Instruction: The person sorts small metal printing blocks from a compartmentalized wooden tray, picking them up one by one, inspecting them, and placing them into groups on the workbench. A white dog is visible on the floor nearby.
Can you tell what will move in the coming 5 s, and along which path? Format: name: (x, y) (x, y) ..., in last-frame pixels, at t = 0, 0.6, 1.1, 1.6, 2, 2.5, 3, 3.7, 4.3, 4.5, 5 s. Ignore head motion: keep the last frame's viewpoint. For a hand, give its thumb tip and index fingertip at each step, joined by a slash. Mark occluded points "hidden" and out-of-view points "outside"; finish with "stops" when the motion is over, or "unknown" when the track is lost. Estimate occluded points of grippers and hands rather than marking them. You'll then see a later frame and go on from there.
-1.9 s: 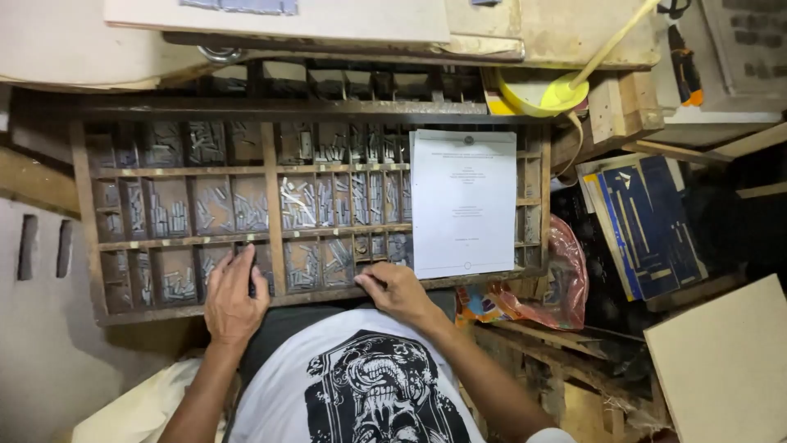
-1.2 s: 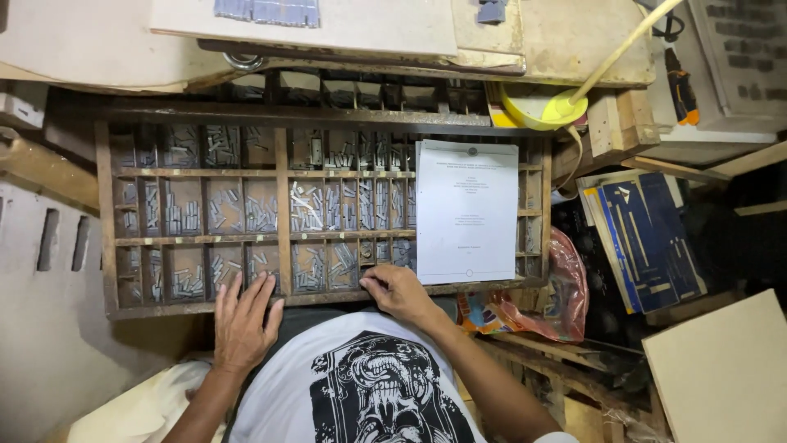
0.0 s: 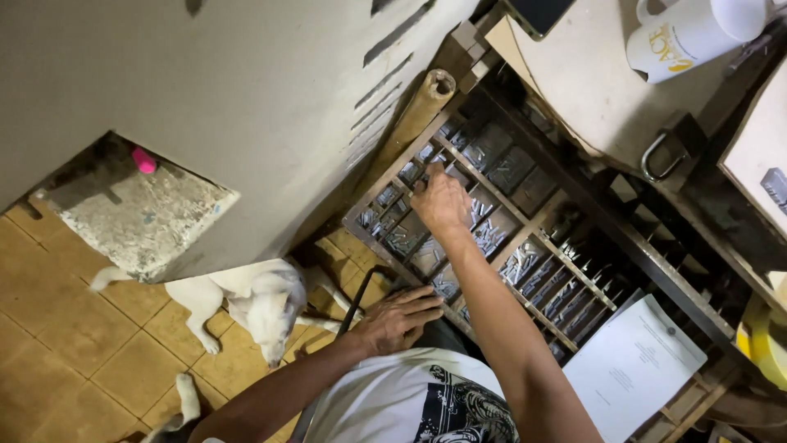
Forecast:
small row of metal type pieces: hidden hidden (469, 220) (507, 275) (500, 279) hidden hidden hidden (530, 328) (532, 334) hidden
left hand: (420, 322)/(444, 312) (423, 323)/(445, 315) (435, 302)/(447, 295) (504, 291)/(511, 279) (500, 296)/(504, 287) (424, 265)/(425, 249) (428, 258)/(437, 249) (442, 260)/(447, 240) (529, 337)/(543, 330) (533, 348)/(553, 340) (419, 264)/(433, 259)
right hand: (414, 189)/(423, 181) (420, 189)/(423, 179) (471, 213)/(467, 204) (514, 274)/(510, 261) (504, 282)/(496, 273) (484, 240)/(483, 237) (460, 143)/(464, 139) (485, 205)/(475, 209) (539, 322)/(527, 312) (536, 325)/(519, 320) (451, 278)/(449, 272)

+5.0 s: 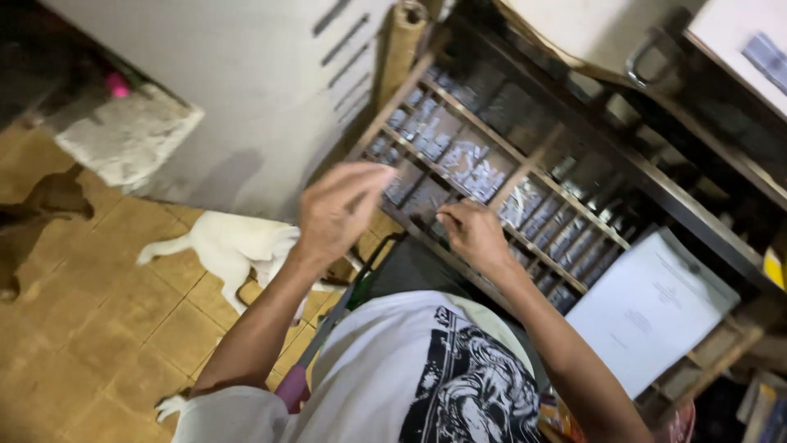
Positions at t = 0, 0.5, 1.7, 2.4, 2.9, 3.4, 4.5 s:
small row of metal type pieces: hidden hidden hidden (556, 290) (524, 285) hidden (488, 252)
left hand: (385, 187)/(394, 178) (332, 186)/(328, 177) (406, 230)/(409, 215) (517, 282)/(530, 276) (505, 284)/(531, 276) (419, 280)/(432, 277) (467, 262)/(482, 246)
right hand: (439, 218)/(437, 212) (369, 183)/(379, 185) (475, 227)/(470, 223) (562, 295)/(563, 281) (525, 290)/(524, 280) (446, 236)/(447, 234) (494, 264)/(503, 240)

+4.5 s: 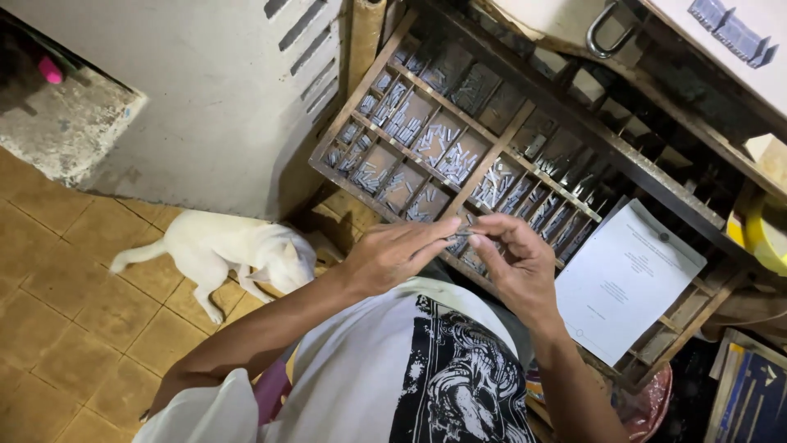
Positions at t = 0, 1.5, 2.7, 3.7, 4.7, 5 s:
small row of metal type pieces: (465, 229) (509, 252) hidden hidden hidden (495, 275)
left hand: (444, 240)/(457, 222) (462, 247)/(483, 238) (442, 228)/(460, 217) (466, 244)/(473, 242) (518, 283)/(536, 263) (513, 283)/(533, 259)
right hand: (472, 241)/(479, 217) (522, 256)/(525, 241) (466, 233)/(466, 237) (676, 394)/(679, 392) (545, 309)/(545, 302) (528, 296)/(520, 284)

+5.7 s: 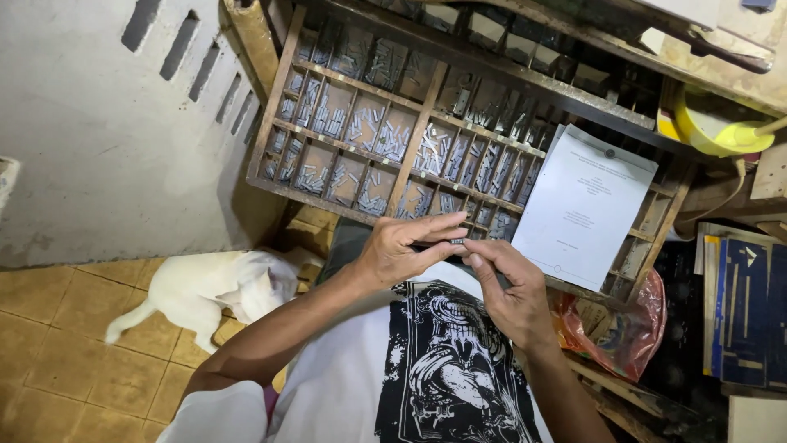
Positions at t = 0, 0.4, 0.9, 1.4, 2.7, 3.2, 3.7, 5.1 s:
small row of metal type pieces: (459, 244) (516, 162) (613, 23) outside outside hidden hidden hidden
left hand: (456, 248)/(464, 214) (452, 247)/(475, 225) (384, 190)/(382, 155) (373, 193)/(374, 164) (368, 195)/(374, 173) (374, 212)/(381, 193) (265, 190)/(271, 194) (300, 186)/(303, 188)
right hand: (474, 257)/(463, 246) (461, 251)/(458, 244) (645, 12)/(647, 21) outside unknown

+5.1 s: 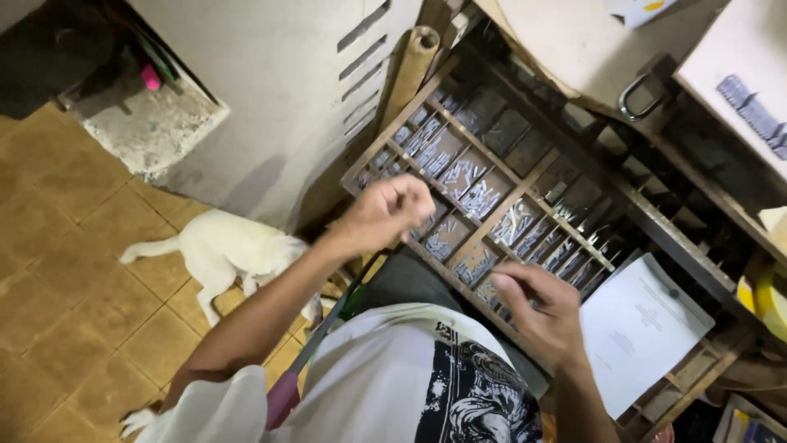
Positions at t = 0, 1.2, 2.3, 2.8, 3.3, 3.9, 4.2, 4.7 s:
small metal type piece: (414, 203) (413, 191) (417, 160) (419, 158) (421, 156) (424, 154) (427, 154) (432, 157)
left hand: (428, 206)/(427, 208) (411, 201)/(414, 183) (413, 167)/(416, 138) (414, 165)/(419, 137) (416, 161)/(426, 138) (420, 161)/(425, 133) (423, 160)/(427, 132) (427, 162)/(437, 139)
right hand: (500, 284)/(489, 278) (471, 145)/(475, 138) (510, 121)/(516, 119) (509, 109)/(515, 119) (508, 108)/(514, 125) (511, 114)/(509, 120) (503, 103)/(505, 118) (504, 111)/(513, 129)

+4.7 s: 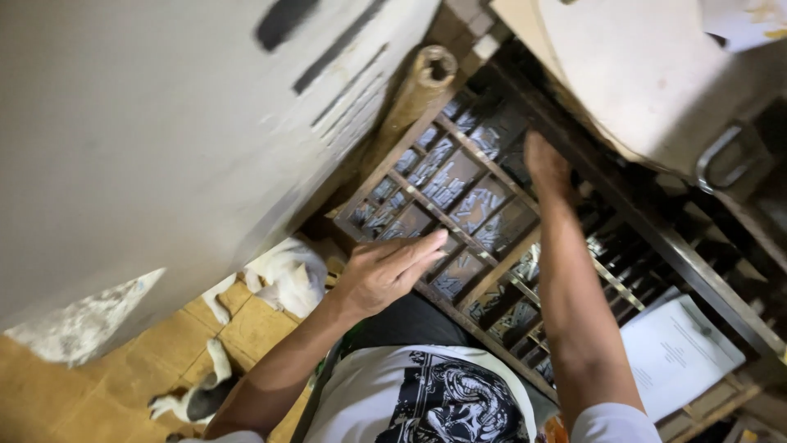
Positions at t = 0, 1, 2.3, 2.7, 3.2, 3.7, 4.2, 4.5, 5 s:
small metal type piece: (444, 251) hidden hidden outside outside (604, 442) (601, 438) (601, 435) outside
small metal type piece: hidden outside (613, 436) (613, 442) outside outside (604, 440) (603, 437) outside
left hand: (438, 251)/(451, 231) outside/(671, 441) (614, 425)/(645, 418) outside outside outside/(638, 441) (596, 440)/(631, 437) (599, 439)/(628, 437) outside
right hand: (530, 111)/(539, 126) outside outside/(626, 439) outside (601, 441)/(593, 421) (599, 436)/(597, 419) (596, 435)/(592, 419) (598, 437)/(594, 417) outside

